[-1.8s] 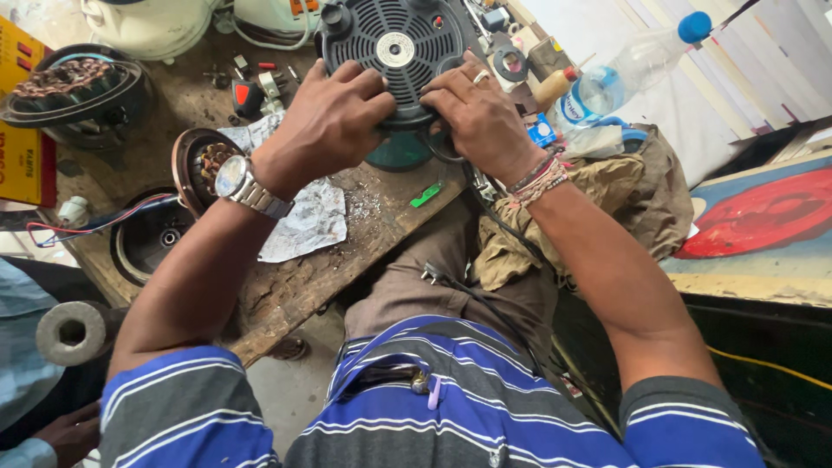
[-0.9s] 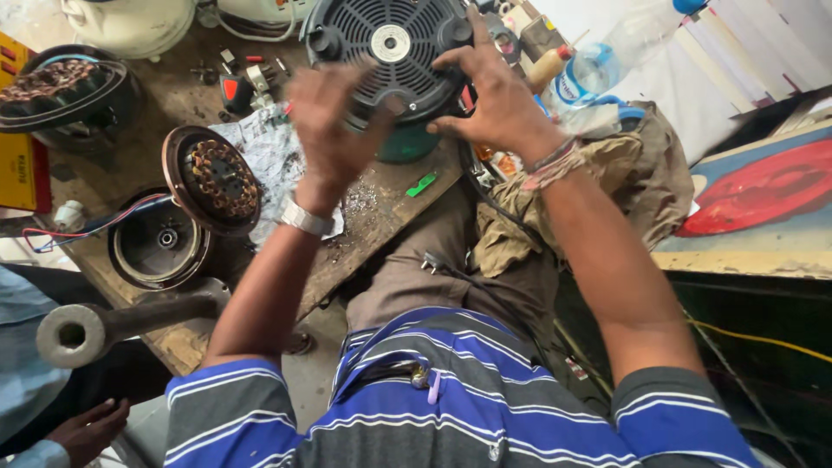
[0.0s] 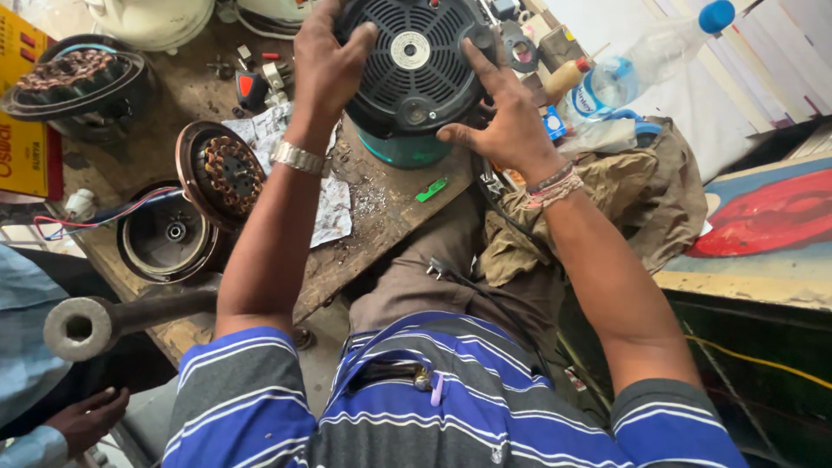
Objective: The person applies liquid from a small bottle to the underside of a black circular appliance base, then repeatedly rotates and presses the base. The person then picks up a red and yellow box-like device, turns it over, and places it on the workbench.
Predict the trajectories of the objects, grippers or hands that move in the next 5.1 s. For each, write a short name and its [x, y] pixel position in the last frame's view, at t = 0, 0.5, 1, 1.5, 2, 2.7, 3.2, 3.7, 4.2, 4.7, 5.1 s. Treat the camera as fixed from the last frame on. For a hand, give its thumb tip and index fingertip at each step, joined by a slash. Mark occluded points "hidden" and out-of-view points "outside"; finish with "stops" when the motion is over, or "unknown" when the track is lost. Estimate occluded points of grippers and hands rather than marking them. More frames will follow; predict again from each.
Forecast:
left hand: [366, 32]/outside [336, 102]/[347, 39] [343, 86]/[343, 30] [344, 80]/[344, 36] [353, 88]/[352, 46] [369, 123]/[369, 77] [368, 123]/[331, 27] [373, 124]/[331, 26] [367, 123]/[332, 28] [369, 126]/[338, 34] [374, 105]/[338, 37]
right hand: [439, 140]/[467, 45] [437, 145]/[462, 48] [442, 137]/[470, 46] [442, 146]/[452, 56] [404, 156]/[434, 74] [394, 150]/[421, 74] [419, 162]/[423, 93] [425, 154]/[451, 51] [430, 164]/[448, 52] [425, 161]/[445, 58] [429, 160]/[435, 75]

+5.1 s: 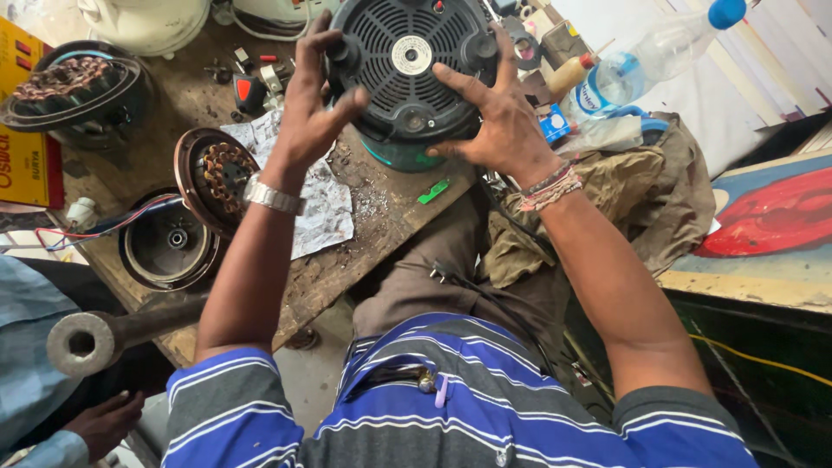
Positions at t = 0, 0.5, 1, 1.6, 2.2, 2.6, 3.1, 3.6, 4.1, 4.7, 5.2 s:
black and teal appliance base: [411, 70] [406, 65] [400, 59] [399, 66] [394, 64] [396, 64] [397, 62] [402, 58] [406, 65] [404, 61] [398, 58]
left hand: [374, 102]/[336, 33] [394, 97]/[395, 60] [430, 149]/[429, 77] [440, 146]/[432, 91] [403, 151]/[416, 99] [404, 146]/[415, 99] [418, 137]/[422, 95] [412, 132]/[425, 96] [396, 144]/[397, 92] [387, 139]/[395, 90] [390, 134]/[391, 78]
right hand: [432, 157]/[437, 70] [434, 155]/[435, 64] [482, 113]/[443, 84] [478, 91]/[458, 86] [471, 107]/[449, 96] [477, 106]/[451, 96] [459, 110]/[435, 97] [458, 110]/[436, 97] [466, 112]/[448, 100] [467, 109]/[441, 94] [474, 116]/[438, 87]

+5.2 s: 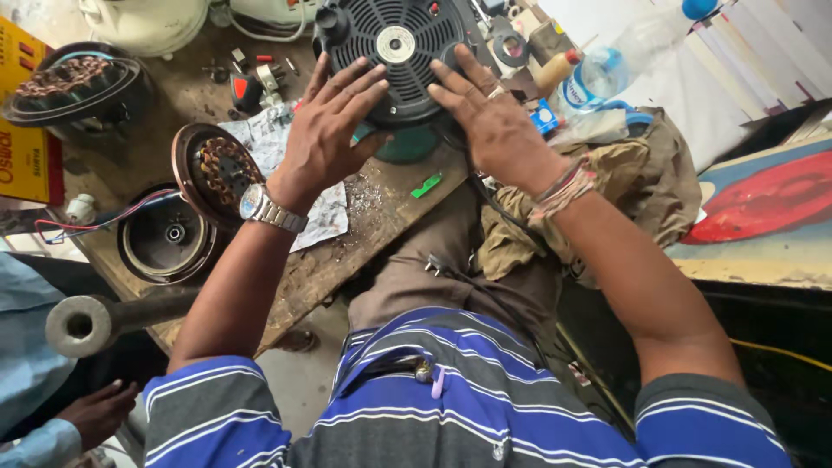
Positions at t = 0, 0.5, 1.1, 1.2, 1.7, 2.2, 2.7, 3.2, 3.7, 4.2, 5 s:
small green cutter: [426, 186] [426, 186] [426, 186] [426, 186] [426, 186] [426, 186] [426, 186] [426, 203] [572, 74] hidden hidden
black power plug with cord: [437, 266] [437, 266] [487, 277] [521, 251] hidden hidden hidden hidden hidden [533, 128] [465, 256]
left hand: [387, 134]/[386, 80] [378, 186]/[348, 148] [385, 205]/[363, 168] [372, 188]/[337, 150] [407, 170]/[336, 109] [415, 155]/[335, 104] [409, 167]/[348, 116] [396, 179]/[358, 131] [357, 217]/[337, 185] [288, 252]/[273, 246] [28, 136]/outside
right hand: [468, 116]/[432, 88] [475, 257]/[476, 245] [487, 299]/[486, 273] [529, 280]/[527, 255] [472, 219]/[491, 176] [450, 147]/[460, 113] [438, 194]/[444, 172] [438, 207]/[428, 193] [553, 87]/[559, 79] [536, 125]/[541, 117] [464, 240]/[465, 228]

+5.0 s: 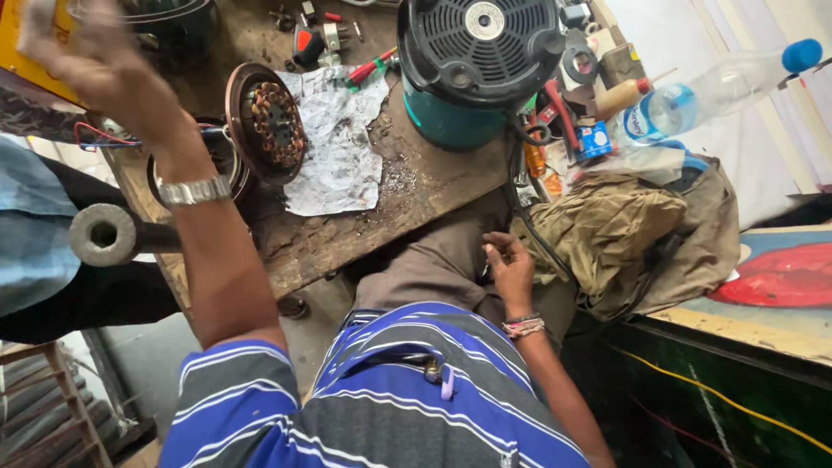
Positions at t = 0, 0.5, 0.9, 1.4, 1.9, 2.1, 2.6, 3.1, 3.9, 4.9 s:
red and yellow box device: [29, 55] [29, 55] [29, 55] [29, 55] [29, 55] [29, 55] [78, 109] [148, 99] [349, 143] [438, 189]
round fan stator with copper coils: [265, 122] [286, 114] [271, 75] [272, 54] stops
black power plug with cord: [494, 260] [502, 243] [495, 248] [492, 247] [494, 243] [505, 249] [509, 246] [504, 244] hidden hidden
left hand: [109, 18]/[43, 7] [243, 93]/[247, 87] [222, 50]/[224, 41] [230, 44]/[220, 28] [265, 133]/[272, 102] [173, 160]/[203, 82] [16, 175]/[211, 148] [147, 155]/[250, 92] [341, 215]/[367, 178] [405, 237]/[440, 221]
right hand: [489, 245]/[493, 234] [493, 245]/[495, 237] [486, 246]/[487, 239] [485, 247]/[486, 240] [487, 242]/[488, 235] [497, 241]/[496, 235] [504, 235]/[503, 229] [496, 235]/[495, 229] [427, 272]/[474, 184] [484, 244]/[520, 196]

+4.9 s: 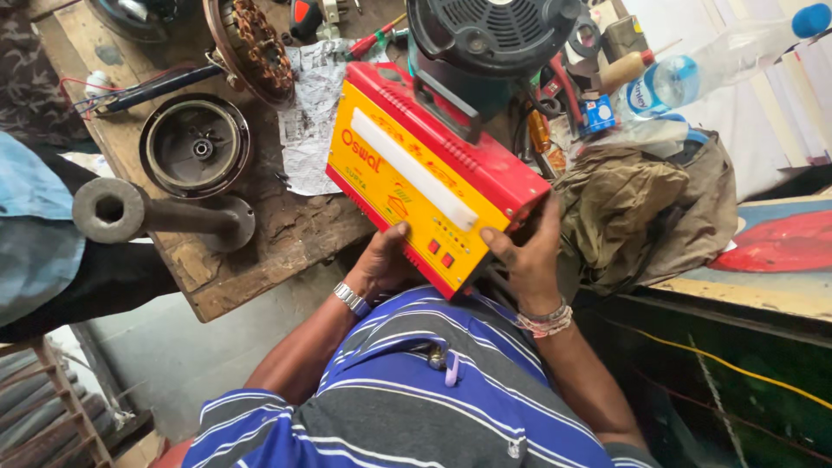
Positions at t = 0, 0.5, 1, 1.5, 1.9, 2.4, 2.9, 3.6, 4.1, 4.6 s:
red and yellow box device: [435, 175] [384, 89] [373, 55] [375, 56] [374, 55] [384, 108] [389, 140] [383, 184] [414, 188] [419, 200]
left hand: [401, 225]/[436, 210] [323, 129]/[382, 122] [318, 103]/[380, 99] [324, 106]/[381, 102] [323, 110]/[383, 107] [353, 161]/[395, 147] [368, 186]/[390, 172] [318, 186]/[360, 172] [335, 149]/[385, 144] [341, 148]/[396, 142]
right hand: [485, 232]/[520, 183] [409, 159]/[448, 66] [430, 124]/[428, 93] [426, 111]/[433, 96] [426, 115]/[432, 99] [399, 159]/[475, 71] [439, 189]/[496, 118] [457, 268]/[496, 191] [485, 255]/[514, 241] [483, 259]/[511, 246]

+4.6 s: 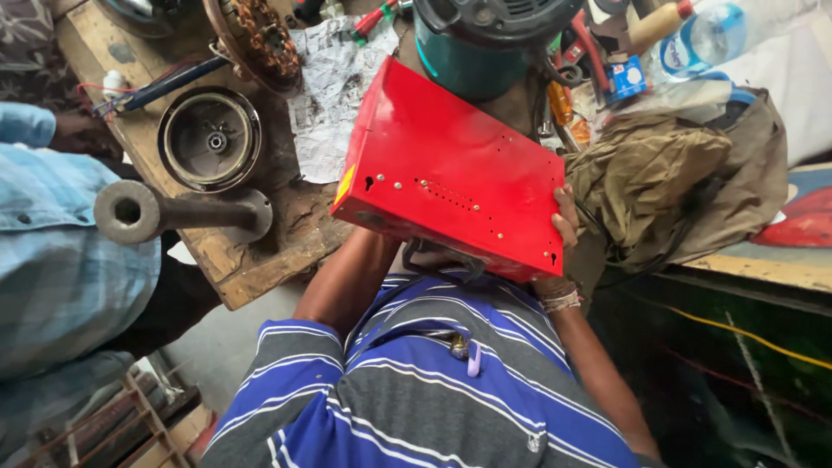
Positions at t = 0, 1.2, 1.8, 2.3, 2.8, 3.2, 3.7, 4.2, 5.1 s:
red and yellow box device: [452, 175] [449, 181] [421, 192] [411, 121] [407, 91] [395, 103] stops
orange-handled screwdriver: [559, 101] [559, 101] [559, 101] [559, 101] [559, 101] [542, 77] [628, 21] [733, 25] outside
left hand: [368, 128]/[424, 117] [354, 189]/[397, 190] [279, 157]/[311, 139] [246, 93]/[296, 70] [304, 58]/[278, 30] [491, 165]/[522, 103] [487, 150]/[518, 119] [486, 158]/[521, 105] [506, 154]/[526, 105]
right hand: [521, 233]/[552, 218] [506, 245]/[517, 207] [483, 261]/[502, 210] [490, 195]/[516, 124] [559, 134]/[575, 104] [538, 94]/[553, 70] [615, 31]/[651, 6] [826, 57]/[735, 14] outside

